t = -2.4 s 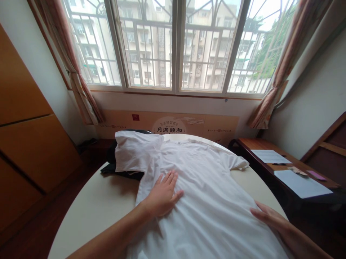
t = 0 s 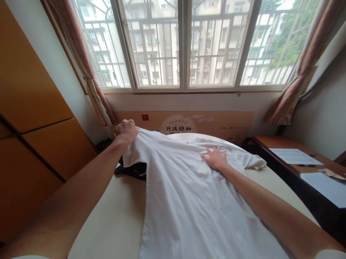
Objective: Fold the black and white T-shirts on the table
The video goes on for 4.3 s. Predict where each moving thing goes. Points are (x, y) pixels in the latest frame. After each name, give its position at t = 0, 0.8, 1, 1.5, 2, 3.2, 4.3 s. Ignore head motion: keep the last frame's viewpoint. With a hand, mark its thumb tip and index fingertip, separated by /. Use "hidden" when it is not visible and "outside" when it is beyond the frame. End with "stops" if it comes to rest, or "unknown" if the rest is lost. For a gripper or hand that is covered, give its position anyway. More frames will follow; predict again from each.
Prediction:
white T-shirt: (197, 187) (196, 186) (196, 186) (200, 186) (199, 187) (204, 186) (204, 188)
left hand: (134, 128)/(132, 127) (184, 149)/(180, 147) (183, 148)/(176, 143) (182, 147)/(175, 141) (181, 146)/(175, 141) (200, 188)/(206, 184) (200, 189)/(206, 184)
right hand: (202, 155)/(207, 149) (198, 144)/(202, 141) (197, 144)/(201, 140) (206, 140)/(208, 137) (200, 144)/(204, 140) (246, 156)/(242, 151) unknown

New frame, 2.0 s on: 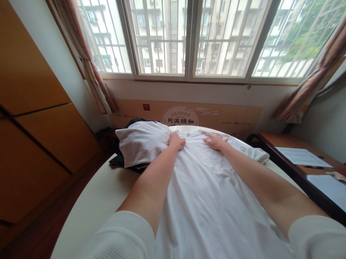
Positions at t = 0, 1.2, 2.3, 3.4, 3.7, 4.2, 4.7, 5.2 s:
white T-shirt: (199, 183) (205, 183) (206, 187) (200, 185) (196, 186) (193, 184) (193, 182) (200, 183)
left hand: (182, 138)/(175, 133) (202, 187)/(209, 182) (202, 188)/(209, 183) unknown
right hand: (203, 138)/(207, 133) (254, 153)/(250, 148) unknown

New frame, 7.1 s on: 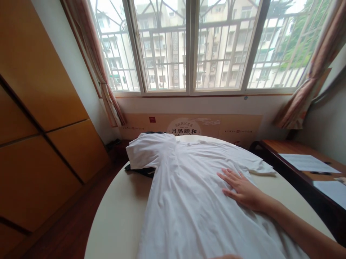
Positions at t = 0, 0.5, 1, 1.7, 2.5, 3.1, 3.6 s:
white T-shirt: (199, 191) (199, 192) (201, 191) (199, 185) (193, 183) (194, 184) (198, 186)
right hand: (222, 190)/(217, 175) (232, 199)/(238, 203) (262, 246)/(256, 244) (202, 154)/(204, 148) (201, 153)/(202, 148) (203, 146)/(205, 142) (204, 144)/(204, 141)

